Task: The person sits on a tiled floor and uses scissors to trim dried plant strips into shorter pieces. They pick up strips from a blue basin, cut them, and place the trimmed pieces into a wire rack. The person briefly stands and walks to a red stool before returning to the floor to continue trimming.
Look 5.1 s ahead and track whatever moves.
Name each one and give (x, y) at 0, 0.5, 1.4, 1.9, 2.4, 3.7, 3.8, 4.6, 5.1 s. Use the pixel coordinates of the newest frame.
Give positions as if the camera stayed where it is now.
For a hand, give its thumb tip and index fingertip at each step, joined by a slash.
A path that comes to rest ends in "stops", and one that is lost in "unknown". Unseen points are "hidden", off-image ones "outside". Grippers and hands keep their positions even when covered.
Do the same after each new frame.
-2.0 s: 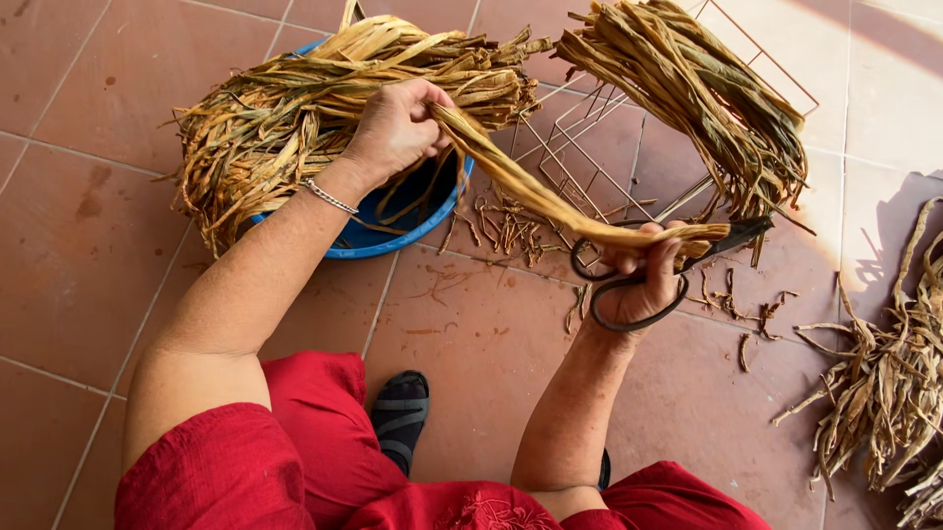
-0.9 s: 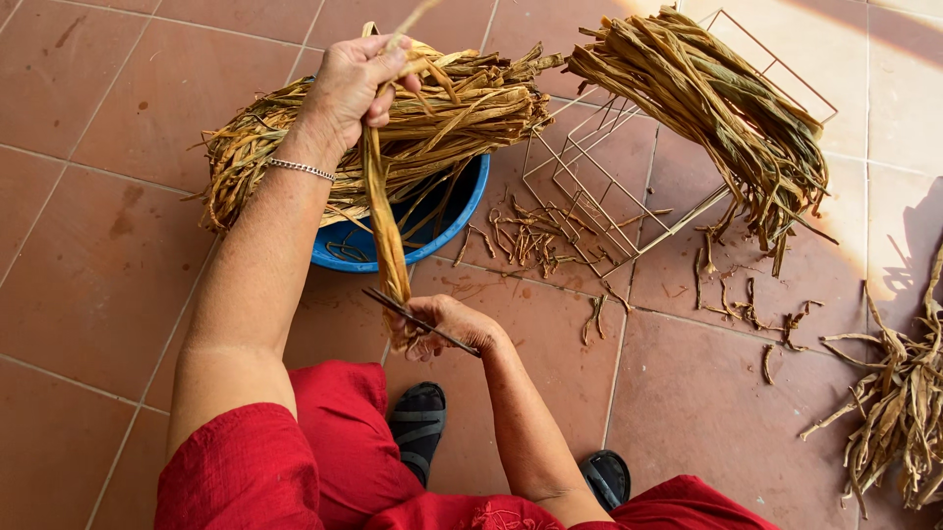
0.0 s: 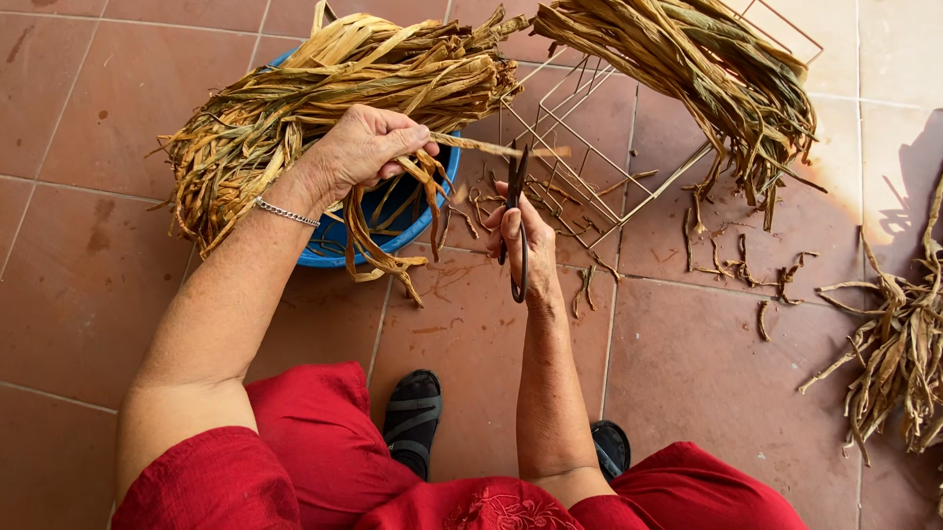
large dark metal scissors: (514, 213) (524, 211) (474, 222) (484, 230) (453, 242) (445, 238) (447, 237) (451, 232) (451, 229)
small bunch of dried plant strips: (361, 184) (359, 182) (354, 190) (340, 177) (341, 183) (345, 190) (347, 193) stops
left hand: (426, 132)/(434, 152) (422, 127)/(432, 145) (428, 154)/(434, 160) (388, 116)/(390, 129) (396, 143)/(395, 154) (409, 156)/(426, 136) (411, 164)/(428, 139) (420, 161)/(421, 162) (417, 169)/(424, 170)
right hand: (514, 208)/(503, 183) (534, 206)/(503, 199) (488, 212)/(451, 218) (515, 213)/(458, 220) (494, 218)/(424, 236) (487, 214)/(407, 232) (492, 211)/(411, 228) (483, 213)/(424, 212) (492, 209)/(421, 216)

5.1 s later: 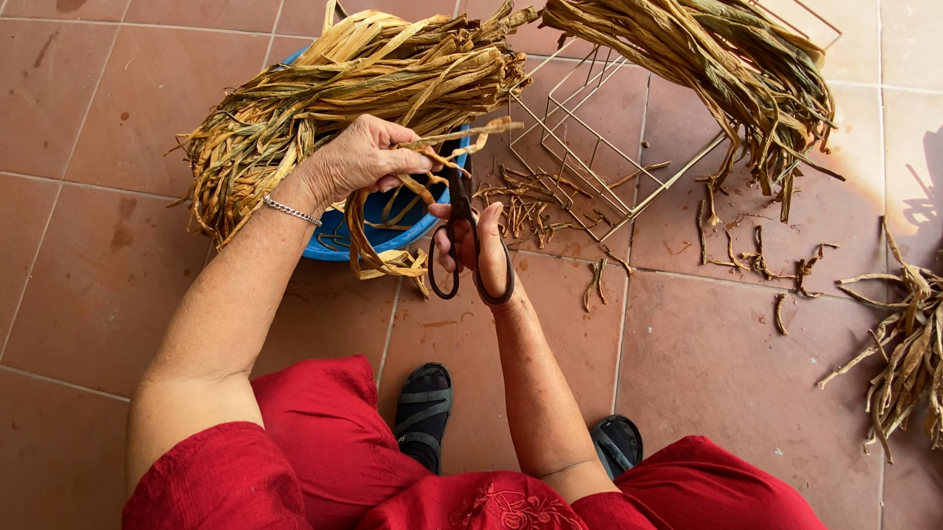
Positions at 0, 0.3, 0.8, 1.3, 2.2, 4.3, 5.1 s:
large dark metal scissors: (461, 224) (455, 226) (472, 222) (491, 227) (475, 232) (503, 247) (515, 243)
small bunch of dried plant strips: (361, 194) (359, 190) (357, 195) (346, 176) (356, 182) hidden hidden
left hand: (426, 164)/(434, 165) (427, 149)/(433, 154) (425, 168)/(431, 170) (405, 132)/(410, 127) (421, 144)/(428, 141) unknown
right hand: (501, 203)/(432, 211) (479, 212)/(427, 222) (503, 201)/(446, 218) (524, 207)/(465, 223) (506, 210)/(452, 231) (530, 216)/(483, 225) (515, 216)/(493, 235)

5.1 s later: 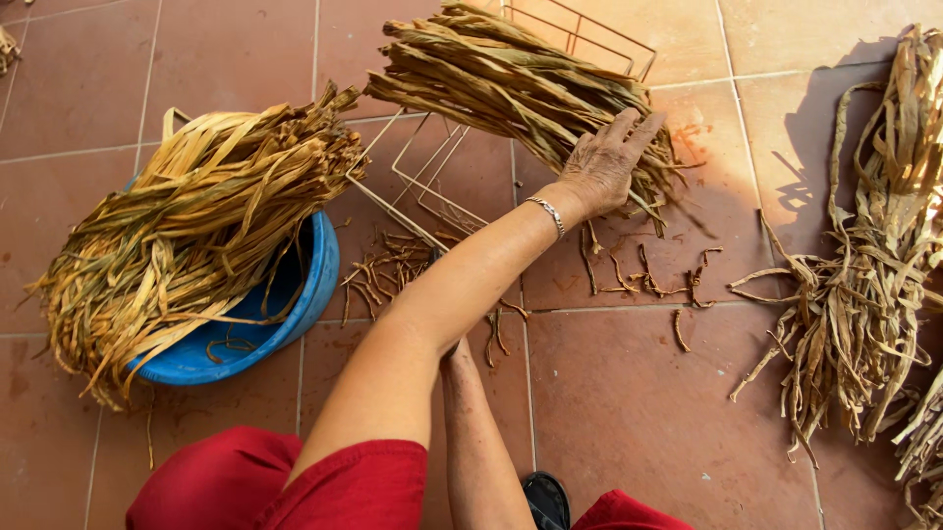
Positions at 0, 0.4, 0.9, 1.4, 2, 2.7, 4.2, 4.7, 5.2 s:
large dark metal scissors: (438, 292) (444, 288) (451, 298) (471, 312) (462, 309) (458, 261) (417, 322) (448, 301) (501, 275)
small bunch of dried plant strips: hidden hidden hidden hidden (298, 161) (368, 285) (299, 237) (313, 264) (299, 269)
left hand: (617, 165)/(656, 118) (429, 219)/(445, 209) (247, 226)/(212, 178) (371, 199)/(325, 149) (316, 159)/(303, 147) (411, 274)/(409, 254) (234, 153)/(272, 154) (307, 192)/(296, 175) (297, 190)/(295, 196)
right hand: (426, 268)/(413, 290) (424, 274)/(425, 292) (425, 299)/(443, 284) (448, 316)/(467, 297) (438, 310)/(453, 291) (454, 245)/(446, 231) (397, 358)/(392, 320) (444, 309)/(425, 292) (480, 271)/(489, 255)

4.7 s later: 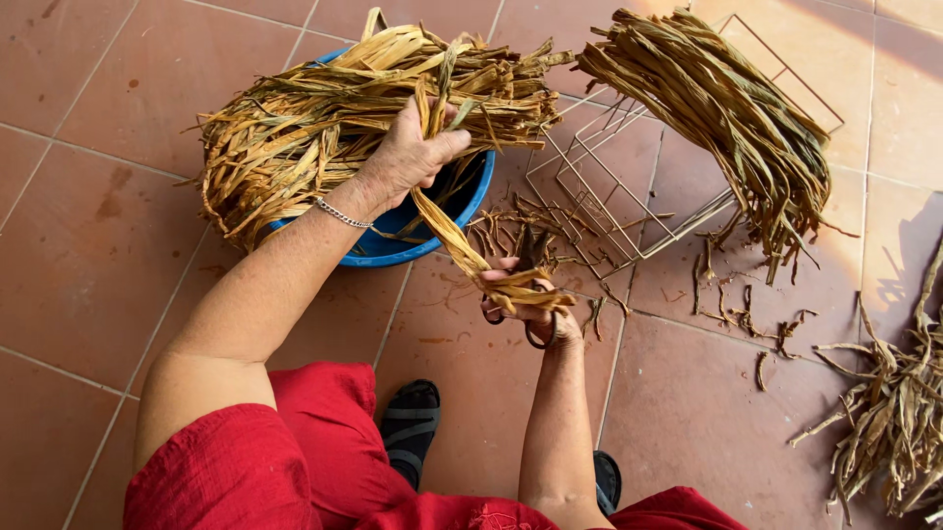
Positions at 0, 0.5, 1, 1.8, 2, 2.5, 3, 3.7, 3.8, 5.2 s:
large dark metal scissors: (526, 280) (570, 276) (526, 257) (531, 254) (528, 252) (525, 247) (528, 252) (489, 265) (503, 259) (525, 252)
small bunch of dried plant strips: (427, 199) (426, 197) (443, 207) (449, 218) (447, 223) (442, 231) (442, 231) (423, 208) (421, 209) (413, 217)
left hand: (465, 131)/(453, 112) (460, 125)/(452, 130) (486, 169)/(495, 161) (500, 188)/(500, 177) (501, 182)/(501, 180) (500, 192)/(505, 197) (501, 195)/(508, 200) (471, 158)/(486, 153) (472, 160)/(487, 158) (463, 188)/(472, 183)
right hand: (523, 285)/(504, 265) (554, 265)/(562, 255) (510, 246)/(523, 219) (524, 241)/(514, 229) (510, 238)/(531, 213) (489, 243)/(531, 208) (516, 239)/(517, 225) (521, 245)/(463, 244) (535, 243)/(471, 239) (564, 239)/(503, 226)

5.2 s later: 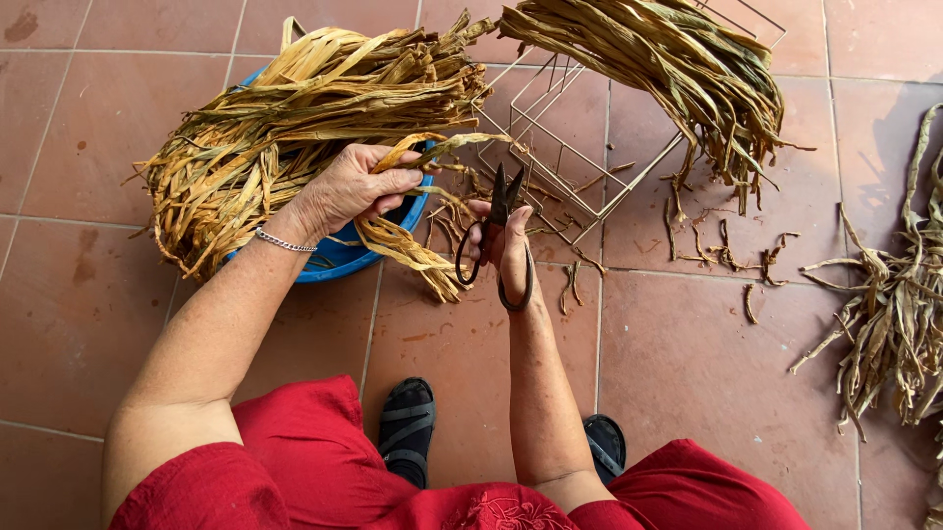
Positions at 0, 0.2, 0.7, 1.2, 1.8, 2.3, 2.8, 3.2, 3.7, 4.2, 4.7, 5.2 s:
large dark metal scissors: (497, 230) (503, 228) (519, 228) (469, 239) (495, 238) (472, 243) (503, 239) (519, 247) (510, 261) (489, 279) (498, 310) (487, 273)
small bunch of dried plant strips: (374, 218) (372, 222) (371, 221) (371, 231) (355, 213) (358, 218) (358, 217) (363, 191) (479, 75) outside hidden hidden
left hand: (416, 179)/(426, 171) (417, 188)/(429, 180) (410, 189)/(422, 181) (411, 208)/(425, 202) (394, 171)/(409, 151) (402, 185)/(411, 182) (399, 192)/(407, 157) (390, 129)/(401, 132) unknown
right hand: (530, 209)/(472, 208) (541, 207)/(478, 203) (545, 209)/(488, 218) (498, 212)/(437, 232) (529, 217)/(463, 233) (502, 217)/(446, 237) (530, 216)/(481, 232) (545, 221)/(500, 235) (525, 229)/(490, 247) (501, 244)/(468, 262) (497, 244)/(466, 263) (462, 252)/(474, 256)

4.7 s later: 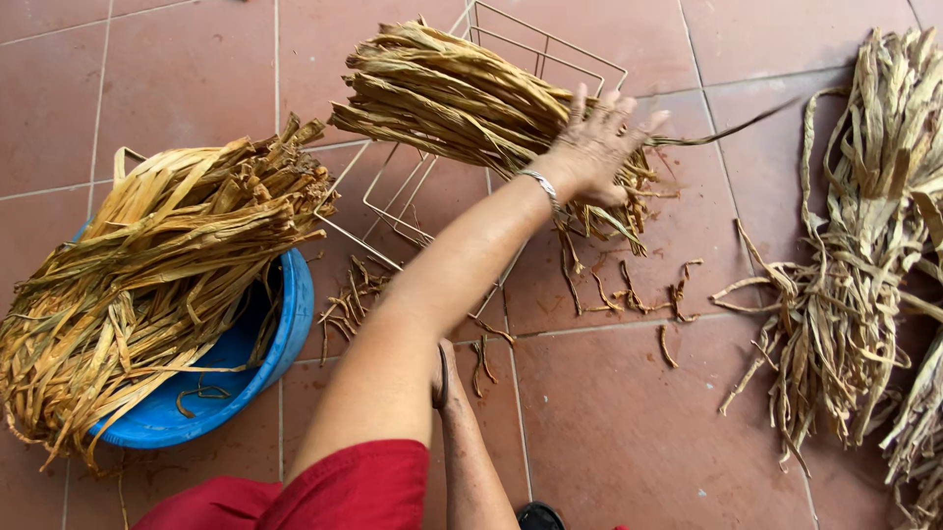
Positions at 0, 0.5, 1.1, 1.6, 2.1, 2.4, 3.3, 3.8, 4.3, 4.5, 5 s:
large dark metal scissors: (441, 375) (424, 337) (435, 311) (435, 324) (432, 297) (424, 296) (422, 375) (312, 397) outside outside outside
small bunch of dried plant strips: hidden hidden hidden (280, 222) (287, 214) (320, 344) (323, 427) (247, 383) outside outside outside
left hand: (624, 190)/(674, 105) (323, 182)/(334, 168) (259, 229)/(256, 198) (297, 218)/(292, 204) (309, 194)/(310, 199) (371, 321)/(367, 315) (374, 354)/(384, 327) (208, 411)/(224, 401) outside outside outside
right hand: (424, 309)/(400, 332) (392, 324)/(410, 320) (408, 317)/(423, 294) (410, 329)/(424, 305) (425, 284)/(411, 280) (423, 281)/(403, 281) (388, 381)/(397, 339) (269, 424)/(268, 369) outside/(53, 498) outside outside

